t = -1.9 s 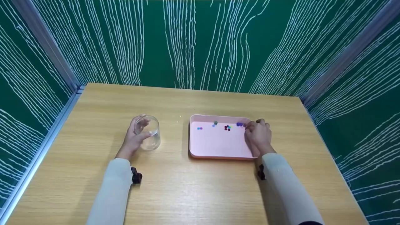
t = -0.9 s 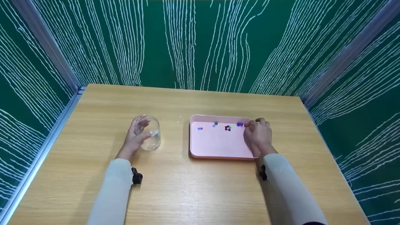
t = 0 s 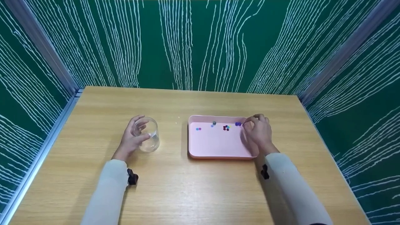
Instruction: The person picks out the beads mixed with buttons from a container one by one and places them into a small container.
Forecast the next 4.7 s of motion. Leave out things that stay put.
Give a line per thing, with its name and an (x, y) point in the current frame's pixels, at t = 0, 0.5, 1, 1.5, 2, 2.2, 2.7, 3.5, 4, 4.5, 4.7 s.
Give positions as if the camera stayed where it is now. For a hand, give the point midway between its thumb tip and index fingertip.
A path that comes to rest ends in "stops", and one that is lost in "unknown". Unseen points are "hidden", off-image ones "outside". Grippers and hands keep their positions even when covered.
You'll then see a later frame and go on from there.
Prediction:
small green bead: (242, 124) (243, 124) (240, 123) (234, 121) (220, 120) (216, 120) (207, 120) (194, 121) (181, 124) (170, 126) (165, 126)
right hand: (253, 122) (253, 122) (250, 122) (242, 120) (229, 119) (225, 119) (215, 119) (202, 120) (190, 122) (178, 124) (173, 125)

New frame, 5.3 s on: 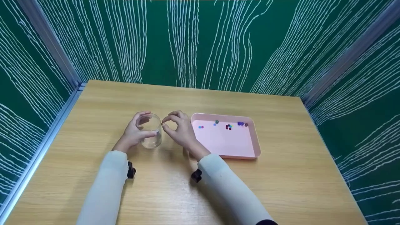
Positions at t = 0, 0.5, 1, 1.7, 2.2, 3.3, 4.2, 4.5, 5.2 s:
small green bead: (162, 124) (159, 124) (157, 124) (157, 123) (157, 123) (153, 146) hidden hidden hidden
right hand: (171, 122) (168, 122) (165, 122) (165, 122) (165, 122) (166, 122) (170, 116) (174, 115) (181, 113)

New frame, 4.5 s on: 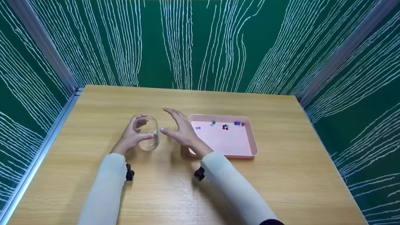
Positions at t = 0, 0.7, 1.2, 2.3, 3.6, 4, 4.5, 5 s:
right hand: (170, 117) (177, 114) (183, 113) (197, 109) (220, 108) (229, 108) (238, 107) (247, 108)

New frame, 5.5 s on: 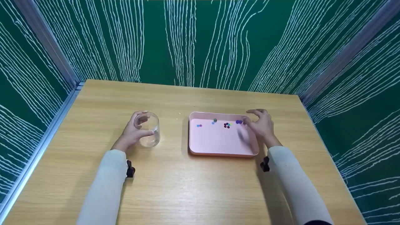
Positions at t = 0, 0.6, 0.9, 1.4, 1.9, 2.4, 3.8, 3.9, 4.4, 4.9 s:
right hand: (253, 114) (253, 120) (252, 120) (252, 122) (253, 123) (253, 124) (252, 123) stops

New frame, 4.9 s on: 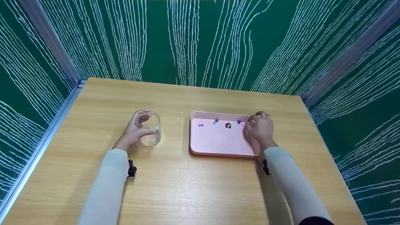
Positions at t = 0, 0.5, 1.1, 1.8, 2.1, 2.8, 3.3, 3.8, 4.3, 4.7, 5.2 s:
small reddish-brown bead: hidden (248, 118) (247, 118) (245, 117) (243, 117) (238, 117) (234, 117) (229, 117) (228, 117) (226, 117) (224, 117)
right hand: (255, 121) (256, 117) (256, 118) (253, 117) (251, 118) (246, 118) (242, 117) (238, 117) (236, 117) (234, 117) (232, 117)

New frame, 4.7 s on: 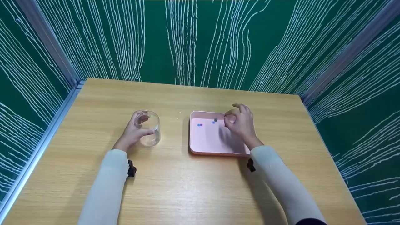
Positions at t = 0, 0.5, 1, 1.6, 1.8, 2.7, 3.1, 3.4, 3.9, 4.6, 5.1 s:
small reddish-brown bead: (225, 116) (223, 117) (219, 116) (215, 116) (213, 117) (207, 118) (204, 118) (200, 118) (196, 117) (186, 115) (178, 113)
right hand: (233, 116) (231, 116) (227, 116) (222, 116) (222, 116) (216, 117) (212, 117) (209, 117) (204, 116) (194, 114) (186, 112)

